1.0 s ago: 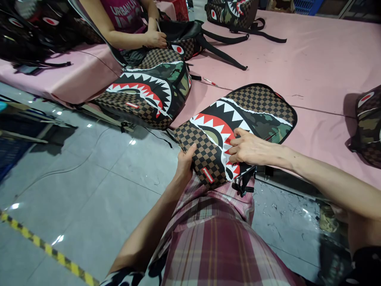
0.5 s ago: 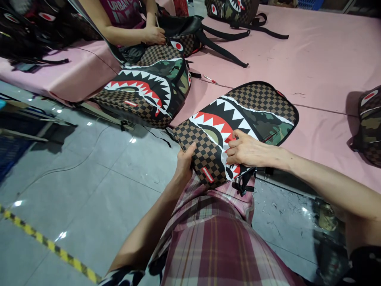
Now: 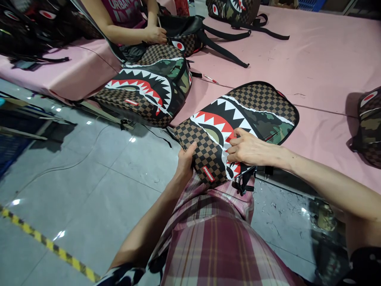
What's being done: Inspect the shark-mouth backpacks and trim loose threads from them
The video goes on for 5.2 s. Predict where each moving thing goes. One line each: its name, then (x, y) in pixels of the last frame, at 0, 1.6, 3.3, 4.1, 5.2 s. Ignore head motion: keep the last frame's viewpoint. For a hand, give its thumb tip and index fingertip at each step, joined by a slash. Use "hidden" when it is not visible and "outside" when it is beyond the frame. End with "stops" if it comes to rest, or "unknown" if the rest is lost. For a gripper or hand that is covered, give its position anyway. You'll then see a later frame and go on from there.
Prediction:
checkered shark-mouth backpack: (234, 132) (354, 132) (239, 148) (214, 144) (213, 146)
black thread snips: hidden hidden (204, 106) (195, 148) hidden
left hand: (197, 144)/(198, 143) (263, 102)/(270, 116) unknown
right hand: (232, 155)/(238, 160) outside (206, 110)/(209, 113) (182, 148)/(188, 152) (188, 157)/(191, 159)

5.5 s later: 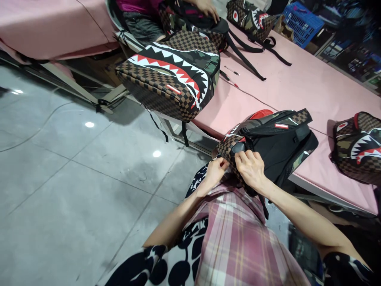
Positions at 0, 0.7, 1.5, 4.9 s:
checkered shark-mouth backpack: (269, 149) (271, 149) (273, 148) (275, 158)
left hand: (228, 163)/(227, 166) (230, 158)/(230, 162) (235, 158)/(233, 161) (239, 147)/(233, 141)
right hand: (239, 158)/(237, 160) (239, 158)/(237, 156) (238, 158)/(237, 159) (317, 151)/(314, 152)

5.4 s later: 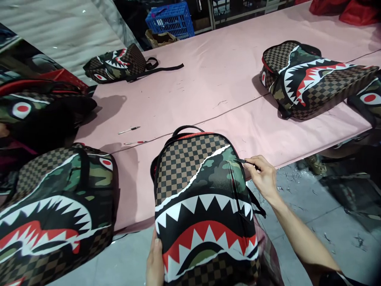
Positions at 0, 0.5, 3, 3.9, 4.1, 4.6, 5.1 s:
checkered shark-mouth backpack: (205, 208) (207, 199) (206, 204) (210, 196) (207, 194) stops
black thread snips: (252, 165) (246, 163) hidden (258, 175) (250, 170) (248, 168) (243, 167)
pen with black grip: (129, 130) (129, 130) (245, 200) (258, 169) (254, 170) (251, 166) (244, 164)
left hand: (156, 235)/(157, 228) (185, 207)/(184, 198) (235, 190)/(237, 193) (236, 183)/(235, 177) (231, 187)/(232, 178) (234, 187)/(234, 178) (233, 187)/(235, 178)
right hand: (247, 163)/(244, 161) (244, 162)/(243, 157) (229, 195)/(225, 189) (243, 169)/(238, 176) (241, 165)/(239, 163) (240, 161)/(238, 161) (235, 162)/(232, 161)

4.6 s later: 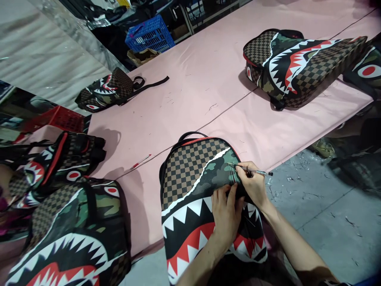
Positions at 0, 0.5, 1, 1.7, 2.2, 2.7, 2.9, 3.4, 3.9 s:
checkered shark-mouth backpack: (211, 207) (211, 208) (211, 210) (210, 212) stops
black thread snips: (248, 172) (243, 171) (246, 170) (247, 168) (248, 166) (246, 167) (249, 167) (249, 167) (261, 163)
pen with black grip: (251, 170) (244, 169) (248, 169) (248, 167) (248, 166) (246, 167) (248, 167) (248, 167) (256, 164)
right hand: (239, 167)/(237, 167) (234, 168)/(232, 168) (237, 167)/(235, 166) (236, 165)/(235, 166) (236, 164)/(235, 166) (235, 165)/(234, 166) (237, 164)/(235, 166) (237, 164)/(235, 166) (247, 159)/(248, 165)

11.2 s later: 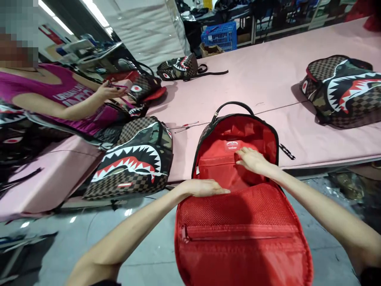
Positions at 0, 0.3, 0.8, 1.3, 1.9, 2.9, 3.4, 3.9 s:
checkered shark-mouth backpack: (239, 195) (236, 193) (239, 192) (240, 182) (237, 180) (231, 179) (236, 182) (238, 182)
black thread snips: (287, 152) (287, 152) (287, 152) (287, 152) (287, 152) (287, 152) (301, 161) (288, 181)
left hand: (228, 194)/(218, 207) (214, 188)/(205, 192) (217, 180)/(218, 176) (221, 176)/(228, 179) (223, 174)/(230, 177) (222, 173)/(230, 176) (193, 141)/(196, 138) unknown
right hand: (241, 163)/(240, 157) (248, 170)/(244, 165) (255, 170)/(253, 167) (251, 163)/(250, 161) (247, 149)/(246, 150) (300, 130)/(296, 134) (302, 157)/(297, 161) (285, 182)/(276, 178)

